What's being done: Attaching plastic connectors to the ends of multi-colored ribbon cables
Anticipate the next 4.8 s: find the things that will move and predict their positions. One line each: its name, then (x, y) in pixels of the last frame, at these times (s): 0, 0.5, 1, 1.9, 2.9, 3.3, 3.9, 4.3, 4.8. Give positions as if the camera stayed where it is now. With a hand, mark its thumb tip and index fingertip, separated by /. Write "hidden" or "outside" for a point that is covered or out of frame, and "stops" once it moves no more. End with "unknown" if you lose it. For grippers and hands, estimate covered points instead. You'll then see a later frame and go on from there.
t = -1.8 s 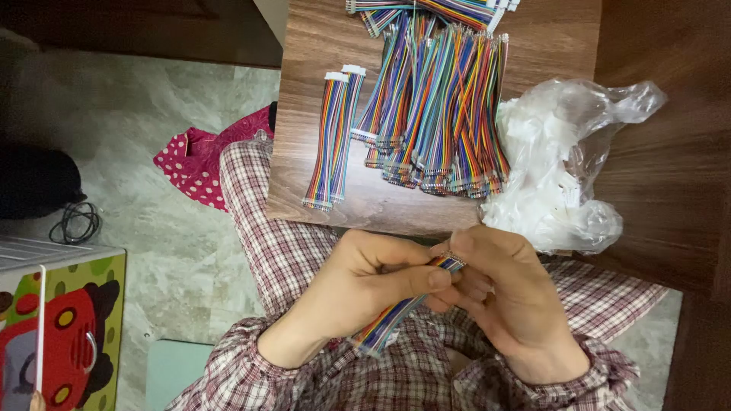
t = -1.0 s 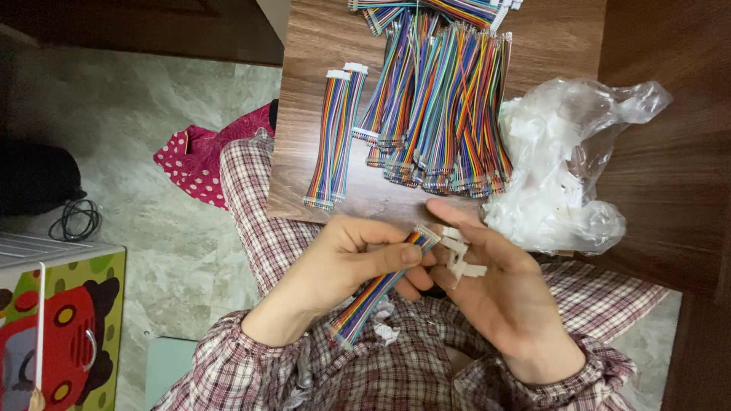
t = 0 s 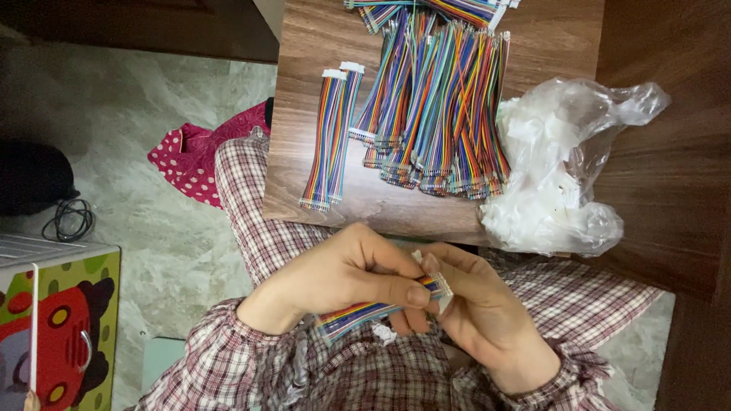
rainbow ribbon cable: (375, 309) (352, 307) (345, 298) (340, 299) (394, 284) (396, 273) (339, 195) (331, 122) (331, 122)
handful of white plastic connectors: (418, 257) (478, 309) (474, 300) (467, 284) (467, 295) (468, 284) (484, 264) (473, 274) (461, 273)
white plastic connector: (441, 285) (435, 284) (430, 283) (419, 282) (422, 281) (424, 270) (392, 164) (333, 55) (333, 55)
left hand: (422, 298)/(434, 309) (413, 308)/(399, 323) (411, 300)/(397, 316) (411, 301)/(390, 310) (398, 288)/(377, 309) (405, 280)/(385, 302) (351, 194)/(356, 215) (354, 123)/(336, 73) (405, 142)/(391, 169)
right hand: (428, 261)/(415, 265) (438, 283)/(430, 271) (438, 286)/(424, 272) (422, 284)/(413, 279) (424, 285)/(421, 278) (427, 273)/(427, 271) (451, 253)/(439, 247) (464, 240)/(442, 250) (447, 236)/(424, 245)

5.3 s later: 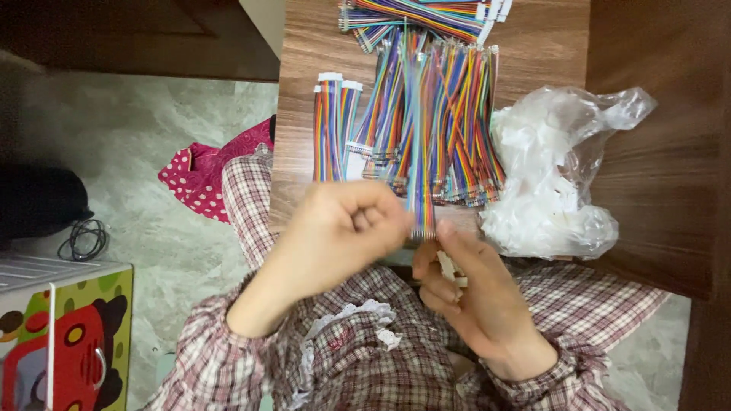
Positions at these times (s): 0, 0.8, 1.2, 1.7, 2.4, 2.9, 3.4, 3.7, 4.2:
rainbow ribbon cable: (421, 148) (422, 206) (414, 218) (398, 223) (399, 308) (400, 307) (400, 312) (400, 307) (432, 250)
handful of white plastic connectors: (448, 267) (459, 289) (463, 298) (464, 307) (493, 254) hidden hidden hidden hidden
left hand: (407, 226)/(402, 241) (431, 281)/(440, 302) (435, 267)/(449, 259) (407, 226)/(427, 228) (450, 276)/(448, 291) (447, 282)/(446, 294) (446, 283)/(446, 297) (437, 278)/(442, 288) (435, 262)/(442, 273)
right hand: (441, 224)/(430, 261) (426, 284)/(428, 309) (423, 292)/(430, 311) (420, 303)/(423, 320) (447, 243)/(432, 247) (449, 244)/(440, 252) (454, 244)/(461, 276) (460, 240)/(476, 291) (449, 238)/(431, 238)

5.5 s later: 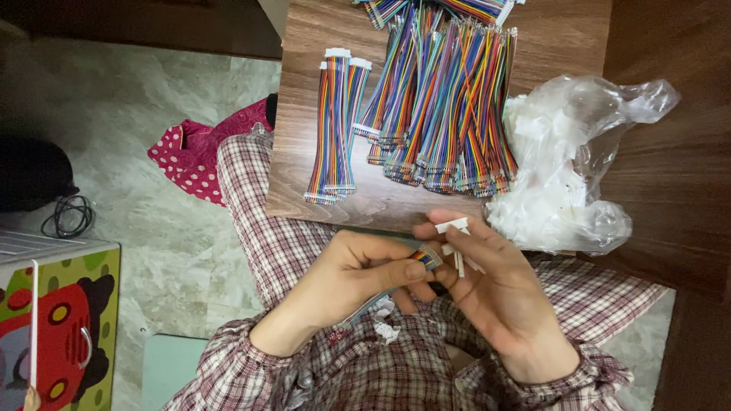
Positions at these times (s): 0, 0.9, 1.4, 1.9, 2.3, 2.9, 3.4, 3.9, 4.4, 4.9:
rainbow ribbon cable: (383, 292) (358, 295) (356, 291) (354, 293) (353, 292) (355, 293) (355, 295) (362, 295) (415, 279) (422, 266)
handful of white plastic connectors: (459, 258) (468, 294) (472, 298) (483, 270) (484, 269) (482, 267) (480, 269) (476, 274) (475, 284) (478, 273)
white plastic connector: (452, 226) (439, 267) (441, 271) (440, 274) (437, 275) (436, 270) (436, 276) (435, 268) (433, 277) (437, 264)
left hand: (419, 272)/(432, 277) (421, 287)/(420, 303) (419, 285)/(416, 302) (422, 286)/(406, 302) (423, 289)/(405, 304) (425, 281)/(400, 296) (425, 290)/(405, 302) (431, 282)/(417, 303) (416, 284)/(398, 307) (427, 273)/(409, 295)
right hand: (453, 235)/(431, 217) (453, 268)/(440, 255) (449, 271)/(430, 259) (447, 275)/(431, 262) (446, 278)/(436, 263) (442, 273)/(437, 261) (439, 278)/(432, 269) (436, 276)/(432, 269) (431, 281)/(428, 276) (437, 273)/(432, 265)

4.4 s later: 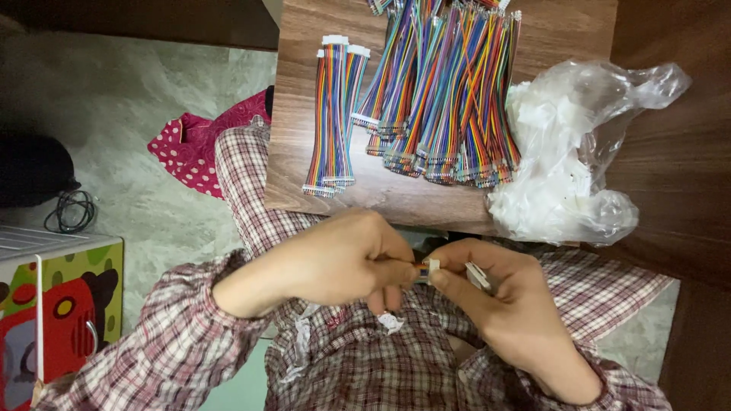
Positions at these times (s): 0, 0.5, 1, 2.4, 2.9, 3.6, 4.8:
rainbow ribbon cable: (416, 272) (423, 258) (397, 269) (412, 256) (410, 259) (345, 128) (345, 128)
handful of white plastic connectors: (477, 276) (481, 265) (491, 263) (480, 260) (474, 258) (465, 273) hidden
white plastic connector: (434, 269) (438, 256) (447, 264) (437, 252) (429, 252) (344, 55) (344, 55)
left hand: (417, 277)/(399, 301) (428, 266)/(410, 288) (424, 244)/(413, 262) (420, 260)/(397, 273) (417, 263)/(399, 276) (432, 138)/(407, 145) (446, 130)/(450, 101)
right hand: (432, 274)/(430, 269) (438, 266)/(434, 257) (449, 265)/(443, 258) (439, 257)/(437, 253) (432, 258)/(427, 259) (446, 233)/(424, 228) (528, 289)/(512, 315)

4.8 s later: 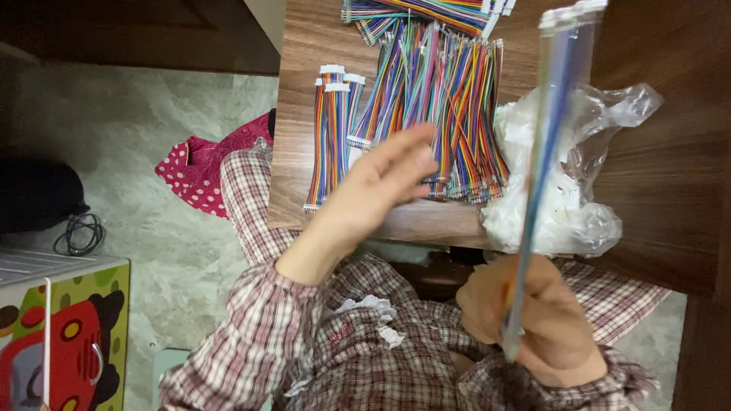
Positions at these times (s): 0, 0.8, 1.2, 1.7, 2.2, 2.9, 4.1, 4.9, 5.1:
rainbow ribbon cable: (541, 183) (421, 202) (424, 207) (410, 260) (413, 301) (410, 309) (432, 272) (424, 295) (424, 297)
handful of white plastic connectors: hidden (467, 271) hidden hidden hidden hidden (487, 267) (456, 268) (478, 268)
left hand: (431, 154)/(438, 126) (453, 256)/(466, 243) (448, 240)/(464, 236) (436, 217)/(444, 232) (460, 269)/(450, 284) (458, 278)/(458, 290) (459, 271)/(467, 279) (465, 307)/(461, 318) (461, 310)/(462, 316)
right hand: (509, 300)/(499, 326) (439, 273)/(434, 274) (439, 281)/(449, 300) (446, 285)/(424, 271) (470, 233)/(449, 238) (470, 240)/(470, 272) (467, 246)/(453, 227) (464, 284)/(456, 278) (458, 287)/(441, 262)

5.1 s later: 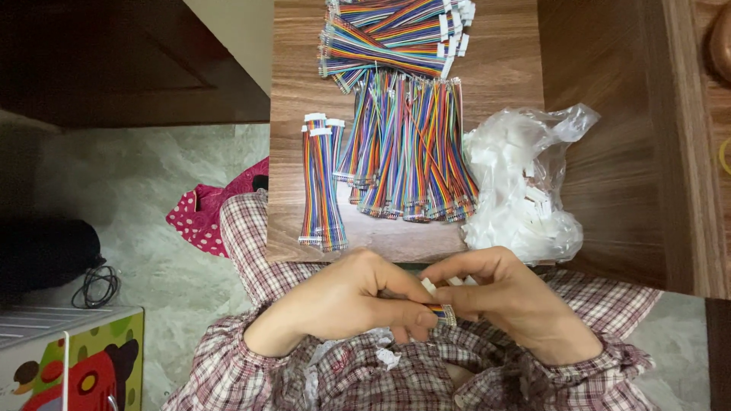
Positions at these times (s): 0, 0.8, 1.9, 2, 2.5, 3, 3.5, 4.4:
rainbow ribbon cable: (400, 311) (363, 311) (368, 302) (365, 305) (355, 306) (413, 276) (412, 278) (391, 267)
handful of white plastic connectors: (455, 282) (464, 279) (458, 279) (460, 280) (461, 281) (472, 274) (464, 278) (450, 265)
white plastic connector: hidden (436, 291) (432, 290) (428, 290) (422, 289) (430, 268) (426, 272) (403, 254)
left hand: (431, 319)/(436, 325) (419, 304)/(410, 319) (419, 301)/(402, 317) (415, 300)/(402, 314) (409, 297)/(397, 311) (417, 287)/(416, 300) (411, 278)/(394, 303) (401, 268)/(393, 282)
right hand: (439, 301)/(422, 279) (443, 292)/(429, 278) (439, 293)/(432, 278) (437, 294)/(431, 279) (428, 292)/(425, 282) (436, 274)/(435, 267) (429, 281)/(428, 268) (420, 266)/(416, 268)

